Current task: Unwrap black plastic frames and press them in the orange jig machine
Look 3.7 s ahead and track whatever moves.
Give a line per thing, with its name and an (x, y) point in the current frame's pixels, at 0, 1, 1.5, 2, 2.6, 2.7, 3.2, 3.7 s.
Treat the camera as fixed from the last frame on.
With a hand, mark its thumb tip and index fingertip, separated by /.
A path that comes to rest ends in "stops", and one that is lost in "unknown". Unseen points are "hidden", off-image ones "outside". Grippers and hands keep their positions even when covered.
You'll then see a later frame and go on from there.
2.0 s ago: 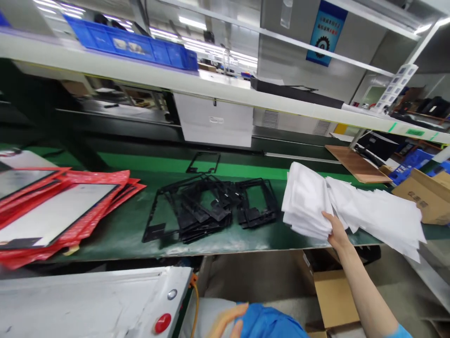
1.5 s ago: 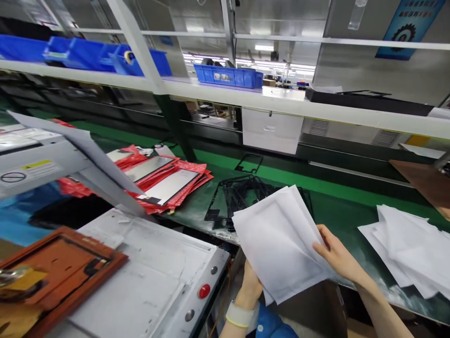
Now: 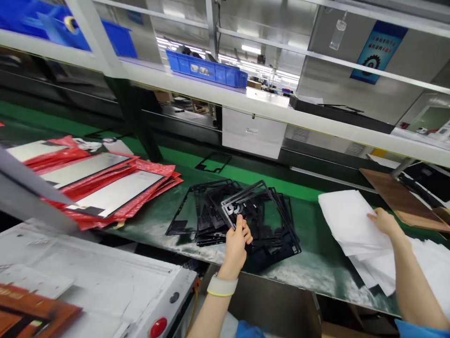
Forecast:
bunch of black plastic frames: (253, 214) (280, 214) stops
orange jig lid: (32, 315) (32, 315) (32, 315) (32, 315) (32, 315) outside hidden hidden
left hand: (242, 214)/(244, 227) (163, 301)/(179, 296) outside outside (80, 299)/(86, 301) (76, 299)/(81, 305) unknown

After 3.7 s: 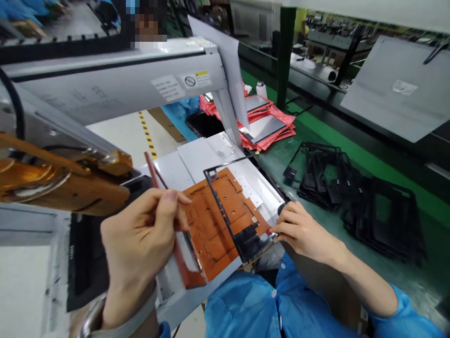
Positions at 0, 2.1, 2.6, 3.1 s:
orange jig lid: (172, 223) hidden hidden (169, 197)
black plastic frame: (246, 207) (398, 163) (395, 161) (395, 161)
black plastic frame: hidden hidden (332, 178) (259, 194)
right hand: (273, 237)/(269, 235) (386, 177)/(385, 178) (346, 205)/(344, 201) (285, 222)/(279, 223)

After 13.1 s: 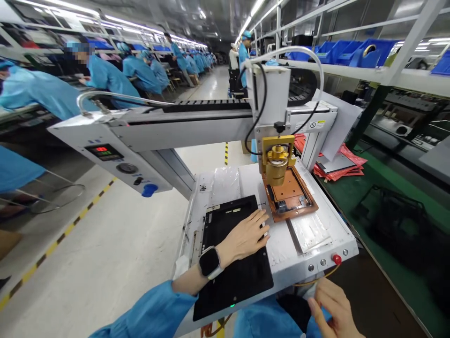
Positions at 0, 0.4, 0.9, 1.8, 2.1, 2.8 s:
black jig lid: (233, 253) (162, 263) (152, 264) (147, 267) (143, 270) (166, 269)
black plastic frame: hidden (233, 249) (233, 249) (232, 249) (242, 253) (242, 247)
left hand: (269, 234)/(265, 231) (203, 202)/(198, 231) (172, 201)/(172, 242) (166, 200)/(171, 235) (178, 203)/(179, 225) (209, 209)/(207, 190)
right hand: (315, 298)/(320, 319) (235, 298)/(233, 277) (237, 293)/(241, 278) (251, 288)/(244, 288) (265, 290)/(259, 295) (266, 289)/(255, 285)

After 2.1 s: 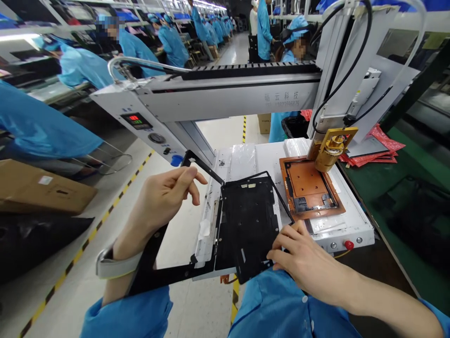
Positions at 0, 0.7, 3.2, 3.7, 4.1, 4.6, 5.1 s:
black jig lid: (176, 225) (193, 227) hidden (261, 188) (244, 197) (204, 218) (239, 216)
black plastic frame: (257, 225) (257, 220) outside outside stops
black plastic frame: hidden hidden hidden (441, 223) (346, 215) (251, 218) (256, 216)
left hand: (200, 171)/(201, 191) (227, 180)/(226, 163) unknown
right hand: (276, 260)/(270, 263) (277, 260)/(267, 255) outside outside/(441, 249) (347, 260)/(337, 254) (250, 256)/(245, 252) (274, 270)/(266, 254)

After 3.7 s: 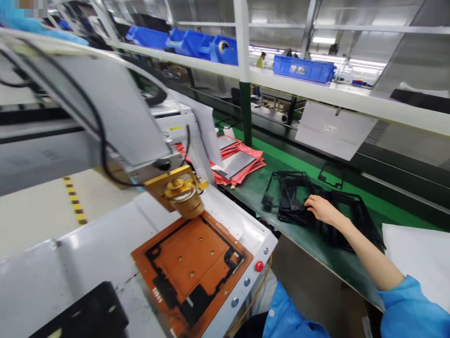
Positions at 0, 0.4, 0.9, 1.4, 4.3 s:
black jig lid: (84, 317) outside hidden outside outside
black plastic frame: (295, 195) (210, 266) outside outside hidden
right hand: (310, 207)/(306, 208) (244, 302)/(233, 308) outside outside (253, 216)/(255, 225)

